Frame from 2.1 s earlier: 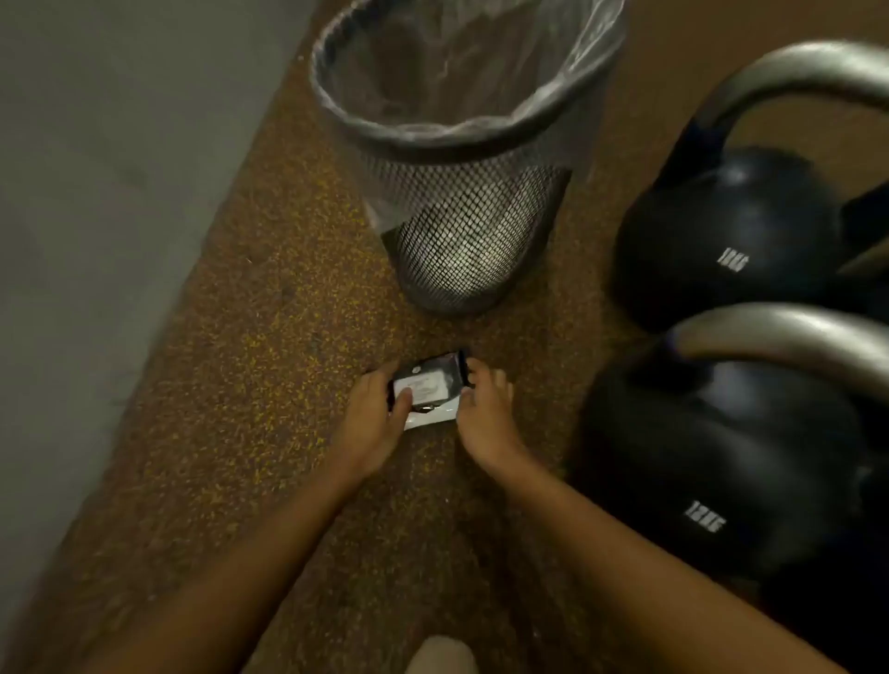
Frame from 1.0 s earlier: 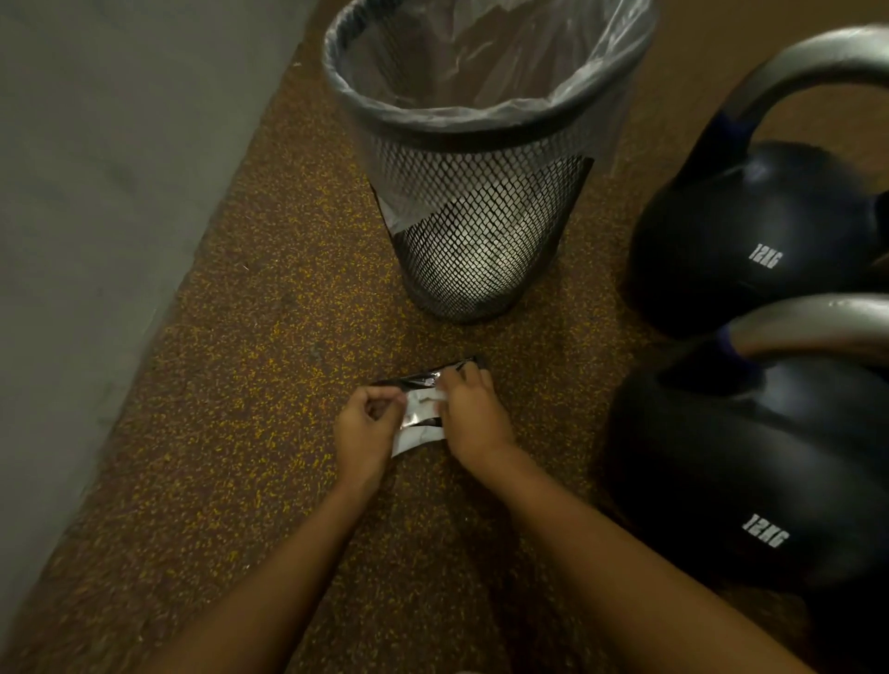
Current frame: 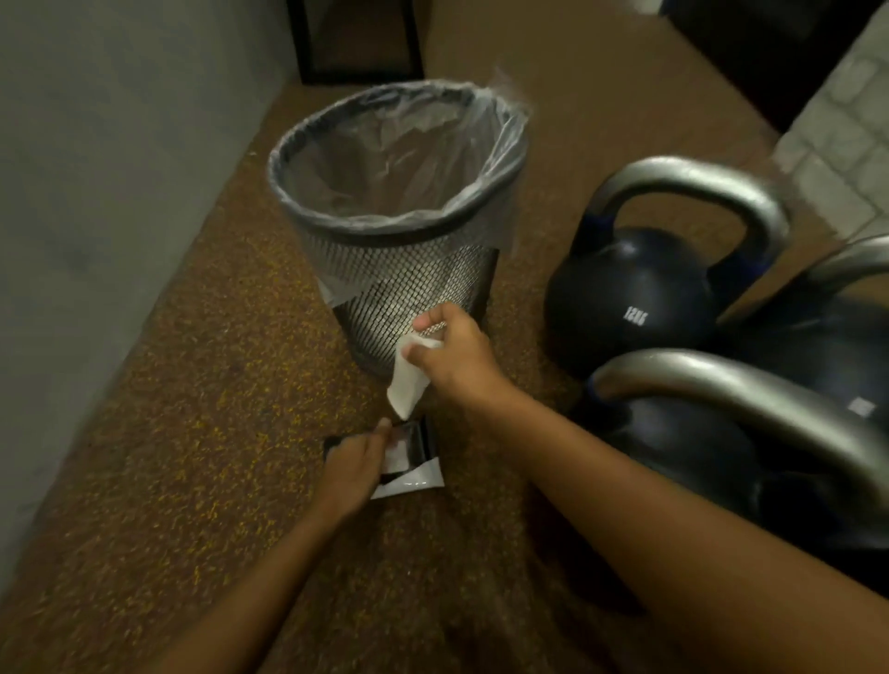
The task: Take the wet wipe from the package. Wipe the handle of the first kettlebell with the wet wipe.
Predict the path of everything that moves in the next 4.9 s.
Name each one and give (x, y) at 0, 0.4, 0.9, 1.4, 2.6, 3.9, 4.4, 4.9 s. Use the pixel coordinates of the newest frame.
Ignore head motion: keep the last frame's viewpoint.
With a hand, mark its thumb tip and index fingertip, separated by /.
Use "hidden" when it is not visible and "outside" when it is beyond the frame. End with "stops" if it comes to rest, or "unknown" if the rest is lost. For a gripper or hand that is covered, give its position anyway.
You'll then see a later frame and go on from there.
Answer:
white wet wipe: (408, 375) (584, 266) (756, 135) (665, 166) (621, 185) (638, 173) hidden hidden
left hand: (381, 418)/(395, 431) (578, 248)/(584, 206) (762, 121)/(790, 70) (661, 173)/(672, 121) (635, 200)/(624, 170) (641, 127)/(654, 161) (682, 115)/(663, 162) (679, 118)/(665, 164)
right hand: (406, 335)/(412, 323) (572, 203)/(556, 201) (879, 87)/(874, 83) (747, 168)/(732, 150) (732, 177)/(726, 157) stops

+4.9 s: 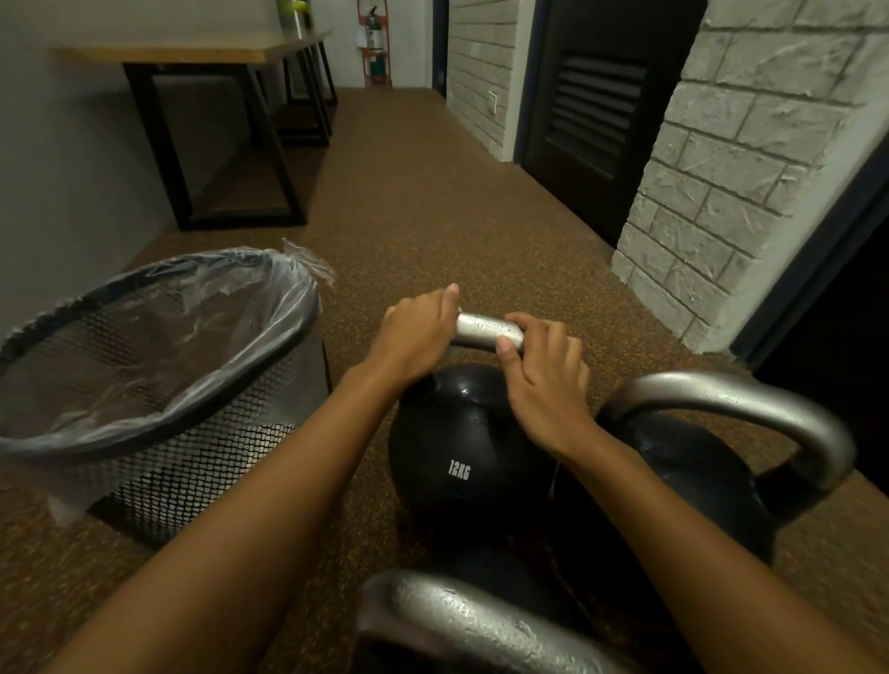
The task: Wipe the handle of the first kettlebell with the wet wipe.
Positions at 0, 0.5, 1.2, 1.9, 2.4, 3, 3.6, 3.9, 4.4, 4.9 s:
white wet wipe: hidden hidden (440, 327) (443, 352) (449, 351) (473, 333) (461, 334) (468, 325) (423, 338) (416, 344)
left hand: (452, 279)/(458, 314) (457, 282)/(464, 309) (433, 288)/(455, 314) (453, 298)/(449, 317) (456, 291)/(453, 311) (466, 290)/(477, 312) (447, 307)/(462, 311) (454, 284)/(459, 316) (430, 357)/(421, 301) (435, 351)/(415, 319)

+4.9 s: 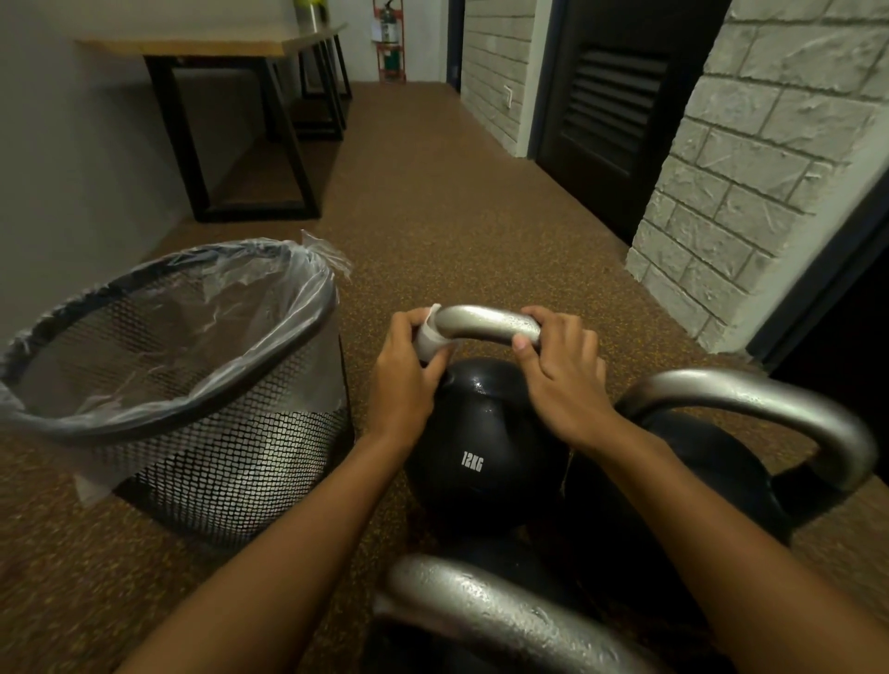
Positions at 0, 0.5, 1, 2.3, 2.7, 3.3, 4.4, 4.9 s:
white wet wipe: (432, 336) (444, 338) (462, 320) (474, 320) (463, 322) (434, 346) (447, 329) (468, 335)
left hand: (451, 344)/(431, 312) (429, 298)/(456, 300) (463, 273)/(469, 312) (475, 282)/(473, 306) (450, 282)/(467, 311) (422, 327)/(428, 302) (456, 341)/(455, 295) (472, 298)/(490, 299)

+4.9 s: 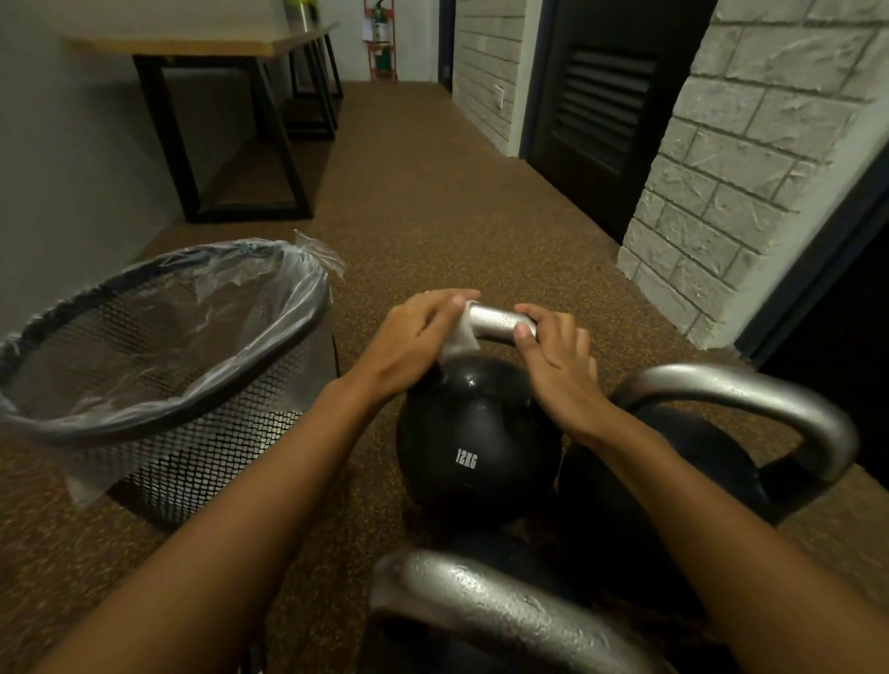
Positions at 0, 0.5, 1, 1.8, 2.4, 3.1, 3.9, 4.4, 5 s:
white wet wipe: (461, 333) (464, 319) (472, 317) (490, 325) (451, 321) (435, 317) (441, 329) (474, 320) (439, 321)
left hand: (464, 297)/(482, 298) (462, 278)/(467, 313) (477, 278)/(467, 316) (489, 279)/(487, 308) (436, 287)/(459, 302) (424, 286)/(447, 314) (418, 309)/(442, 300) (463, 283)/(469, 307) (444, 287)/(458, 315)

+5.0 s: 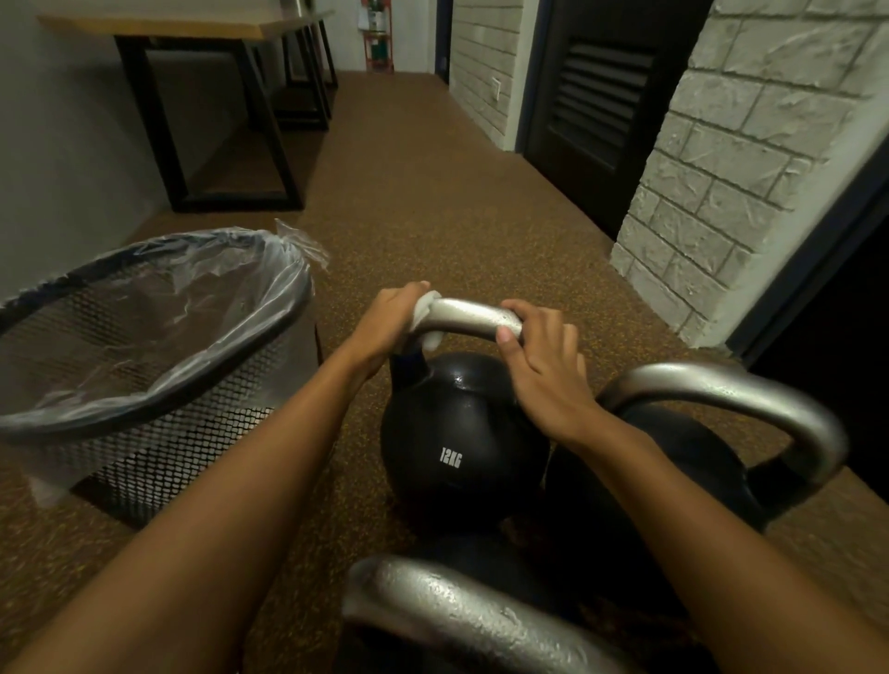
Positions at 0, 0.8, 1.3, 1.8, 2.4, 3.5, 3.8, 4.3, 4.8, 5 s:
white wet wipe: (425, 315) (463, 311) (426, 313) (461, 319) (484, 323) (497, 323) (508, 333) (486, 327) (455, 315) (500, 313)
left hand: (430, 280)/(445, 310) (457, 273)/(453, 301) (406, 285)/(436, 301) (439, 293)/(455, 286) (476, 291)/(478, 300) (484, 295)/(488, 301) (506, 308)/(525, 282) (432, 277)/(450, 313) stops
right hand: (500, 323)/(495, 295) (500, 324)/(495, 295) (499, 325)/(496, 294) (499, 324)/(496, 295) (501, 324)/(498, 296) (506, 315)/(494, 300) (529, 304)/(512, 305) (503, 317)/(497, 296) (462, 287)/(473, 307) (503, 277)/(502, 307)

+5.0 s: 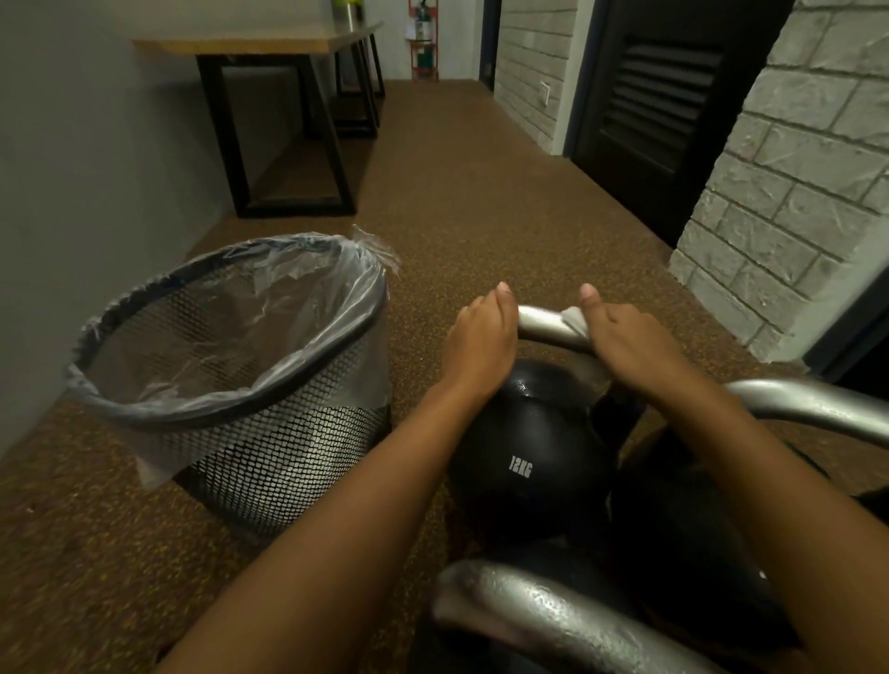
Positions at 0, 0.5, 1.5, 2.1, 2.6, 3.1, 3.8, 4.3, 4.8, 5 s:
white wet wipe: (575, 321) (572, 327) (595, 349) (567, 334) (623, 369) (610, 351) (596, 344) (633, 360) (625, 354) hidden
right hand: (582, 284)/(575, 314) (580, 291)/(572, 317) (611, 328)/(593, 315) (570, 341)/(566, 307) (611, 371)/(643, 353) (605, 360)/(620, 327) (583, 342)/(586, 312) (643, 319)/(607, 359) (617, 299)/(596, 351) (580, 286)/(581, 322)

